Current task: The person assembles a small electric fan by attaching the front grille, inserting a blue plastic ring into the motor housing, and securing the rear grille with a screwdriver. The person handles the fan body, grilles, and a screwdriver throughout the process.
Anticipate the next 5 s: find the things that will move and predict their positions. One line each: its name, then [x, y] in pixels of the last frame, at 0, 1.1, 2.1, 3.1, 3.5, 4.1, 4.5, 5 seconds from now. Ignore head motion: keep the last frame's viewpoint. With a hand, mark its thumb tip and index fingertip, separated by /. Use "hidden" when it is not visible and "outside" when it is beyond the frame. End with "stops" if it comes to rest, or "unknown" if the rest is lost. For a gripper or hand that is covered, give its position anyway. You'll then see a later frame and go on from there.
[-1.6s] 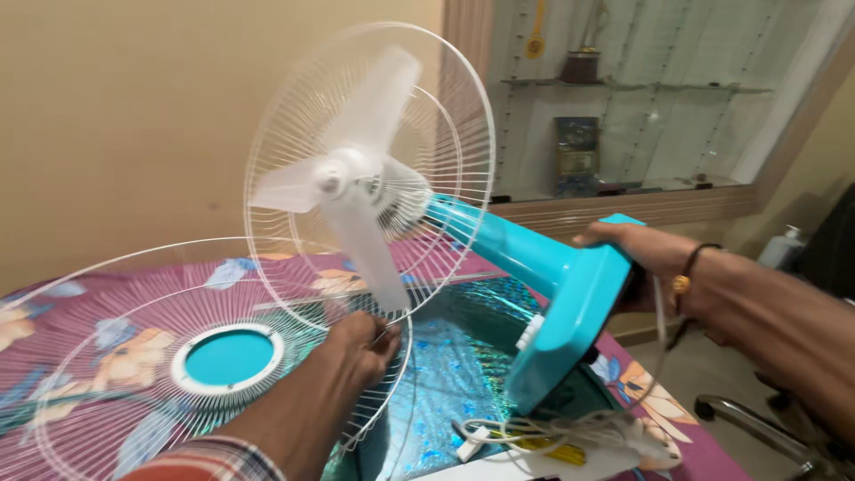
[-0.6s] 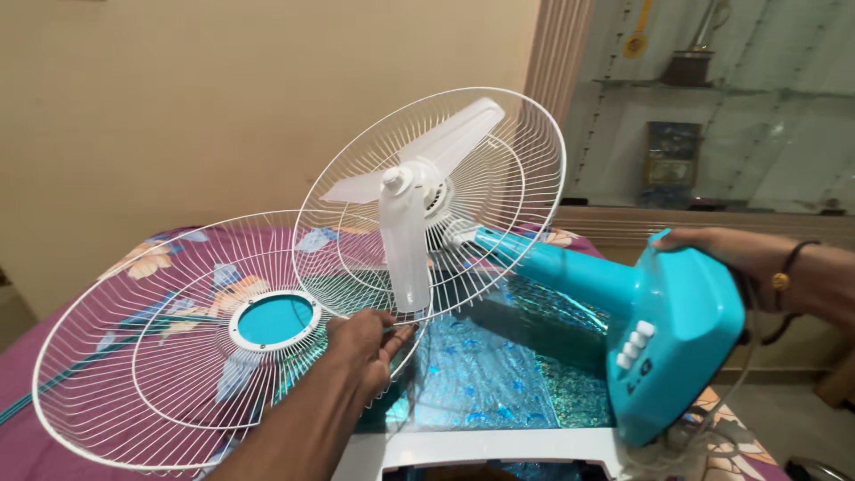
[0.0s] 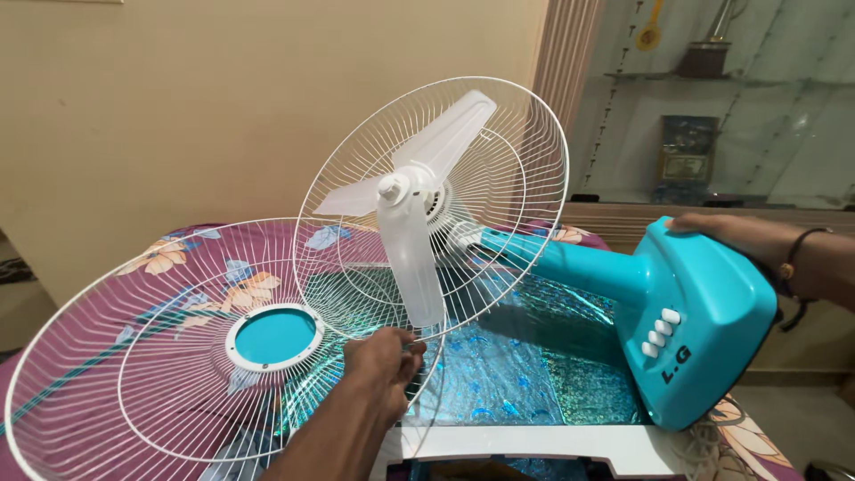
turquoise table fan with white blades: [484, 242] [502, 240] [512, 242] [503, 247] [503, 252] [514, 248] stops
white wire front grille with blue hub: [275, 337] [297, 336] [287, 341] [292, 342] [300, 325] [280, 303] [220, 317] [180, 338]
left hand: [409, 339]/[410, 340] [444, 331]/[441, 336] [449, 311]/[386, 337] [456, 342]/[433, 355] [447, 419]/[432, 396] [393, 386]/[383, 386] [329, 378]/[327, 384] [288, 357]/[285, 366]
right hand: [671, 227]/[677, 256] [684, 283]/[732, 236] [521, 266]/[543, 211] [552, 289]/[558, 248] [554, 289]/[562, 248] [564, 277]/[567, 243] [571, 281]/[578, 249] [569, 289]/[566, 276]

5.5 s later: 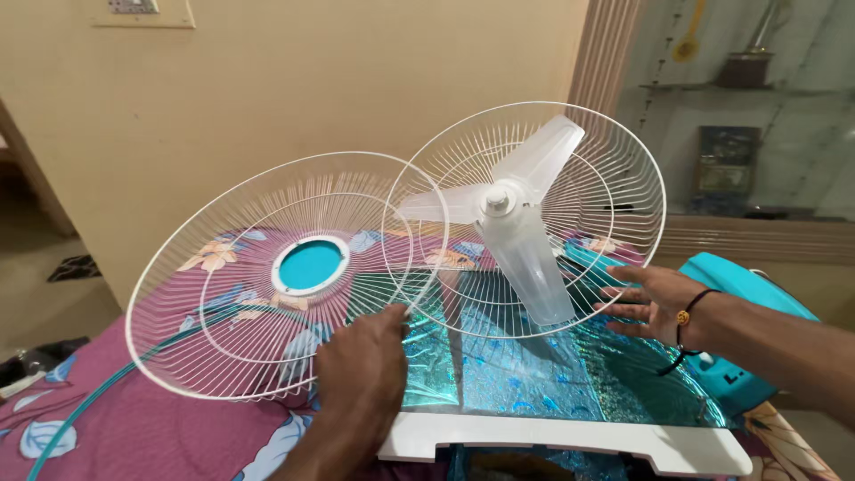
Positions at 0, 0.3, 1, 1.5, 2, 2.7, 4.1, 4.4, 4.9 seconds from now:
white wire front grille with blue hub: [310, 265] [366, 259] [375, 252] [397, 249] [406, 243] [484, 232] [494, 312] [500, 311] [506, 304]
left hand: [392, 312]/[400, 334] [440, 340]/[449, 344] [454, 355]/[455, 352] [472, 320]/[470, 333] [481, 317]/[480, 323] [549, 356]/[556, 341] [460, 417]/[449, 376] [498, 345]/[481, 341] [539, 332]/[529, 315]
right hand: [614, 272]/[614, 276] [629, 272]/[629, 278] [598, 239]/[594, 251] [599, 255]/[592, 247] [712, 277]/[744, 259] [699, 271]/[695, 263] [696, 388]/[694, 392] outside outside

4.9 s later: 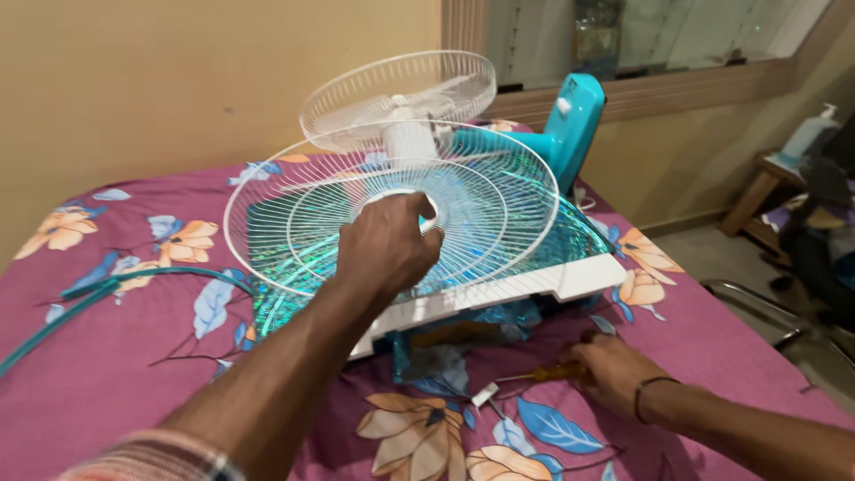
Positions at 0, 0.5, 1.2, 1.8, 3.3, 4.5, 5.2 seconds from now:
white wire front grille with blue hub: [401, 214] [405, 215] [396, 223] [404, 227] [425, 233] [435, 227] [432, 223]
yellow screwdriver: [548, 373] [572, 350] [592, 228] [557, 155] [488, 169] [459, 188] [450, 188]
left hand: [438, 233]/[426, 219] [453, 226]/[420, 200] [436, 282]/[412, 244] [434, 295]/[385, 255] [435, 271]/[397, 241] [453, 261]/[393, 221] [451, 258]/[391, 215]
right hand: [578, 382]/[562, 359] [591, 341]/[590, 334] [626, 197]/[616, 201] [598, 120]/[612, 128] [504, 152]/[505, 142] [467, 169]/[461, 169] [457, 173]/[451, 173]

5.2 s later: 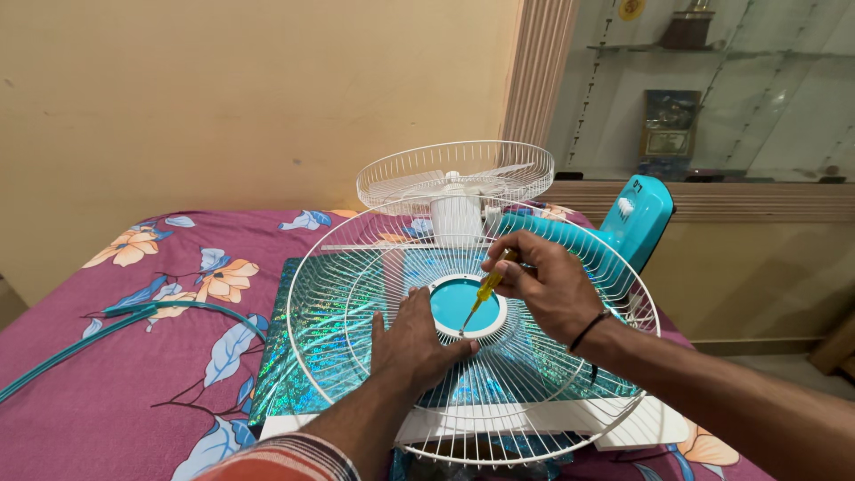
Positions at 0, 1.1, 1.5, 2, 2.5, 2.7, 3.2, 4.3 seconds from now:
yellow screwdriver: [489, 286] [477, 285] [462, 285] [475, 284] [492, 295] [494, 300] [488, 288] [489, 295]
left hand: [479, 350]/[423, 289] [479, 350]/[424, 289] [481, 351]/[424, 287] [481, 352]/[424, 288] [481, 349]/[427, 287] [480, 348]/[428, 287] [481, 342]/[444, 313] [481, 345]/[442, 312]
right hand: [500, 262]/[493, 260] [482, 264]/[474, 252] [447, 263]/[455, 257] [463, 259]/[480, 261] [502, 299]/[502, 290] [502, 299]/[503, 288] [485, 280]/[492, 278] [484, 285]/[490, 285]

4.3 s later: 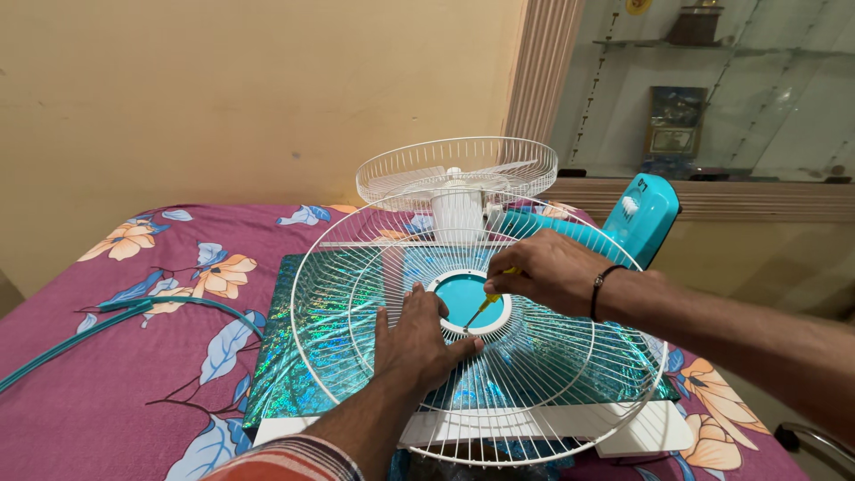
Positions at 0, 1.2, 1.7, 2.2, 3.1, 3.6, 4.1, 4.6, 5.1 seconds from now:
right hand: [485, 287]/[491, 287] [479, 297]/[480, 286] [483, 296]/[487, 287] [488, 297]/[508, 292] [487, 303]/[492, 286] [502, 318]/[514, 300] [500, 282]/[504, 296] [500, 282]/[503, 294] [475, 285]/[495, 287]

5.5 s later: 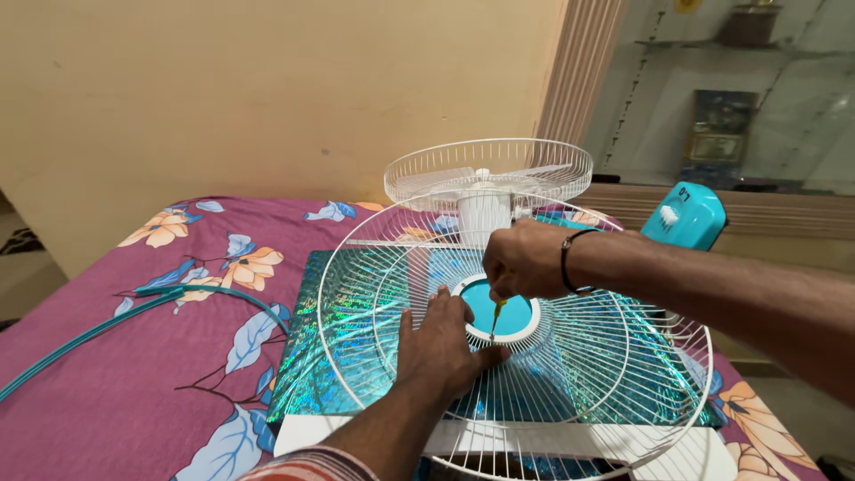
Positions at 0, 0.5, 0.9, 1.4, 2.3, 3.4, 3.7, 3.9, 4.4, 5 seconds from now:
white wire front grille with blue hub: [497, 307] [495, 310] [495, 309] [497, 309] [499, 307] [499, 307] [498, 306] [498, 307] [491, 306] [459, 297]
yellow screwdriver: [498, 303] [502, 299] [516, 297] [505, 308] [519, 305] [531, 301] [532, 299] [530, 299] [500, 309] [654, 274]
left hand: [508, 354]/[465, 318] [507, 355]/[465, 318] [507, 357]/[465, 319] [507, 356]/[466, 318] [506, 357]/[466, 316] [509, 356]/[471, 324] [509, 356]/[471, 324] [509, 355]/[469, 322] [500, 354]/[465, 323] [464, 341]/[429, 316]
right hand: [495, 301]/[500, 294] [511, 304]/[499, 301] [519, 317]/[509, 300] [512, 303]/[511, 302] [511, 296]/[530, 281] [543, 288]/[544, 296] [542, 288]/[543, 297] [533, 285]/[546, 298] [502, 276]/[515, 280] [663, 291]/[666, 279]

